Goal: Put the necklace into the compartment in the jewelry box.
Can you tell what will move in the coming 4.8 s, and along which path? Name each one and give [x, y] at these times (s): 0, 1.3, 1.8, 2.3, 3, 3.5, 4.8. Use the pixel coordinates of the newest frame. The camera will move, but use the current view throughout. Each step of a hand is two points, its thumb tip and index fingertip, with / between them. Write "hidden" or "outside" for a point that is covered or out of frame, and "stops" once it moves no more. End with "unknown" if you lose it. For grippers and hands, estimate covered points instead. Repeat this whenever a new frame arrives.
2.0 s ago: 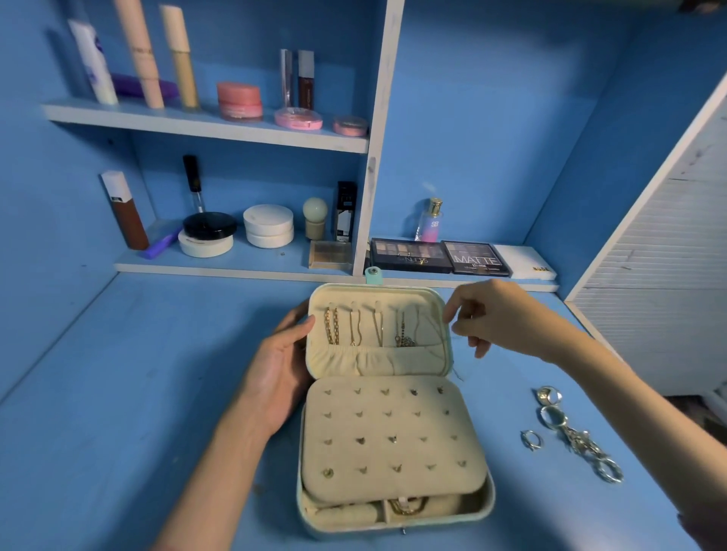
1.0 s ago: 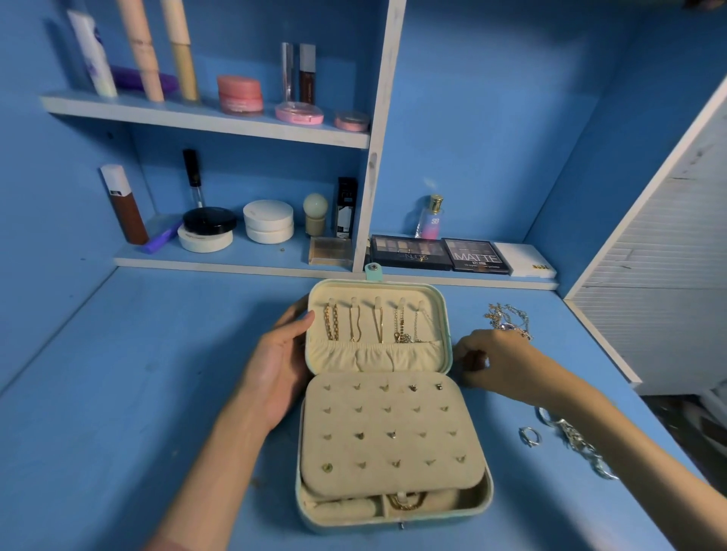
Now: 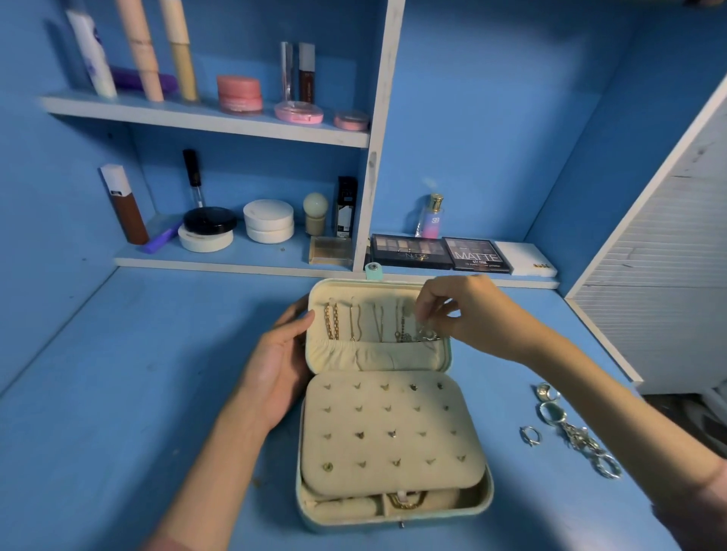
right hand: [436, 317]/[420, 319] [440, 313]/[423, 318] [437, 370]/[449, 358] [431, 317]/[431, 321] [422, 345]/[421, 341] [425, 351]/[429, 348] [451, 309]/[447, 308]

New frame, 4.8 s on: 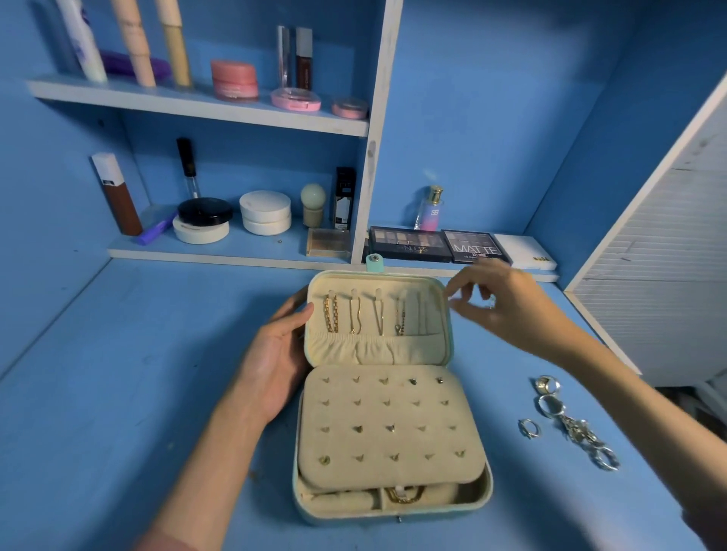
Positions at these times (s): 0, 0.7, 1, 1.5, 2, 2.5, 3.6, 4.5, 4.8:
silver necklace with round pendant: hidden [505, 313] [505, 311] [508, 302] [517, 236] [485, 211] [347, 303] [335, 332] [334, 331]
right hand: [450, 302]/[447, 300] [516, 320]/[507, 318] [510, 320]/[498, 310] [515, 296]/[510, 297] [537, 203]/[542, 212] [496, 177]/[499, 188] [351, 262]/[354, 274] [387, 341]/[380, 337] [372, 349]/[369, 350]

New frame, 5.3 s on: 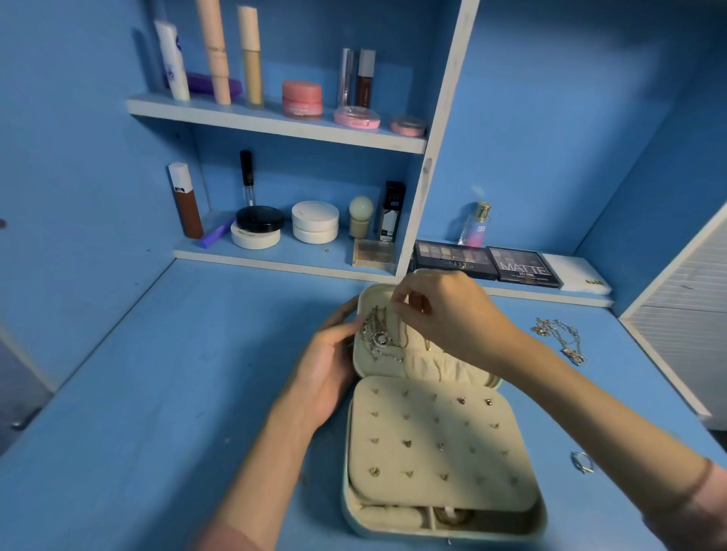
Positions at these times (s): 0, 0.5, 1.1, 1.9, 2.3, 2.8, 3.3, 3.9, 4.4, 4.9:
silver necklace with round pendant: [382, 341] [381, 342] [380, 340] [380, 335] [375, 332] [375, 330] [380, 319] [383, 328] stops
right hand: [397, 300]/[393, 305] [404, 350]/[416, 363] [396, 355]/[391, 353] [401, 353]/[398, 356] [398, 351]/[380, 335] [393, 356]/[384, 349] [391, 355]/[383, 349] [393, 352]/[382, 338] [394, 351]/[389, 341] [394, 350]/[381, 347]

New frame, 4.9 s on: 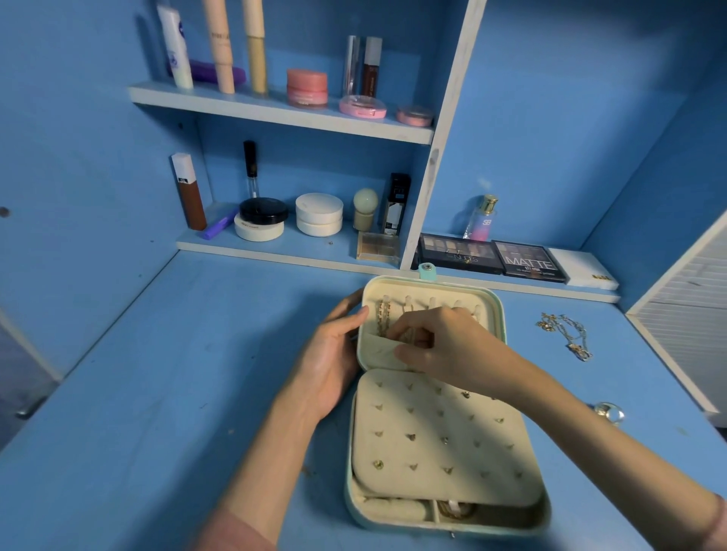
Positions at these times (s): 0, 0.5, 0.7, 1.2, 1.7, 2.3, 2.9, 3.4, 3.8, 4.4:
silver beaded chain necklace: [571, 329] [571, 329] [571, 329] [577, 336] [580, 322] [571, 259] [483, 243] [433, 275] [431, 289] [419, 293]
right hand: [398, 343]/[385, 340] [443, 312]/[434, 313] [528, 293]/[524, 292] [587, 353]/[573, 347] [596, 303]/[569, 289] [615, 183]/[581, 142] [511, 148]/[509, 81] [457, 193]/[435, 153] [452, 210]/[430, 182] [452, 207]/[416, 192]

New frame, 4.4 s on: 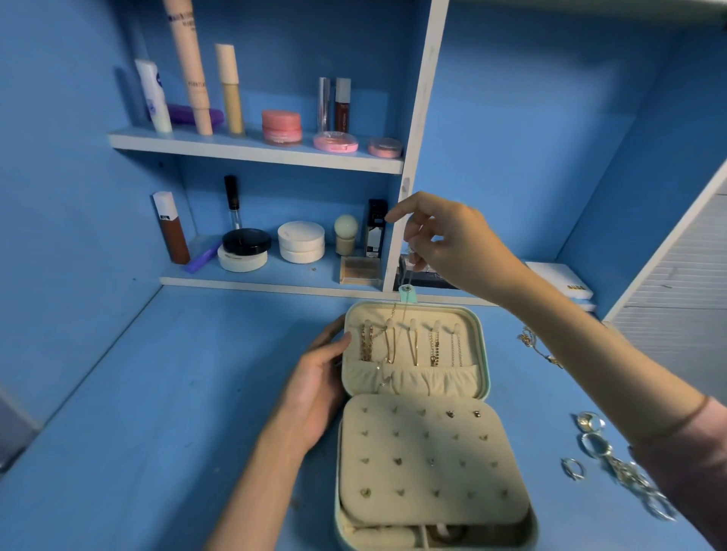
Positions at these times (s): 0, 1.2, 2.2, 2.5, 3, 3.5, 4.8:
silver beaded chain necklace: [395, 319] [386, 362] [389, 360] [385, 360] [382, 358] [385, 361] [391, 345]
right hand: [424, 233]/[389, 220] [405, 378]/[375, 366] [407, 372]/[398, 363] [409, 389]/[380, 387] [395, 362]/[396, 363] [397, 364]/[381, 345] [419, 352]/[398, 363]

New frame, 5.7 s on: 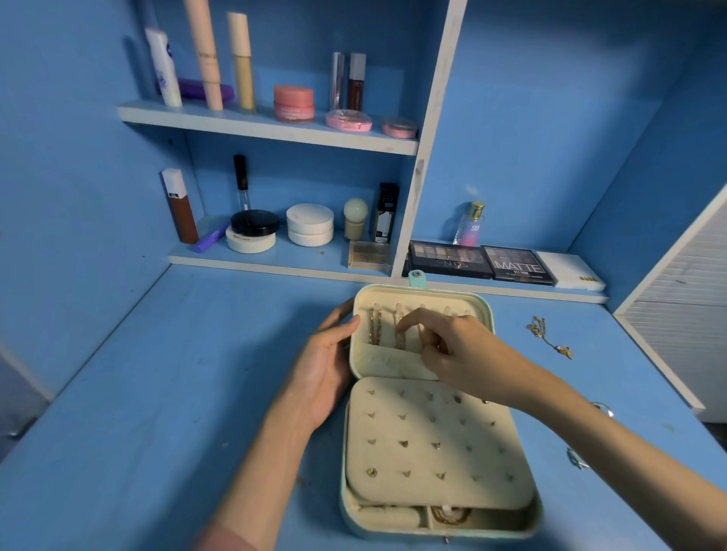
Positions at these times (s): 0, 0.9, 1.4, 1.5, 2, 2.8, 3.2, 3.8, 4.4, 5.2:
gold pendant necklace: [548, 339] [548, 339] [548, 339] [548, 339] [554, 339] [567, 319] [539, 297] [514, 305] [446, 349] [439, 352]
right hand: [431, 342]/[396, 338] [431, 343]/[402, 349] [538, 305]/[525, 305] [549, 317]/[538, 316] [524, 324]/[558, 341] [575, 255]/[580, 257] [561, 229]/[570, 230] [500, 218]/[502, 203] [435, 296]/[427, 293] [455, 366]/[460, 358]

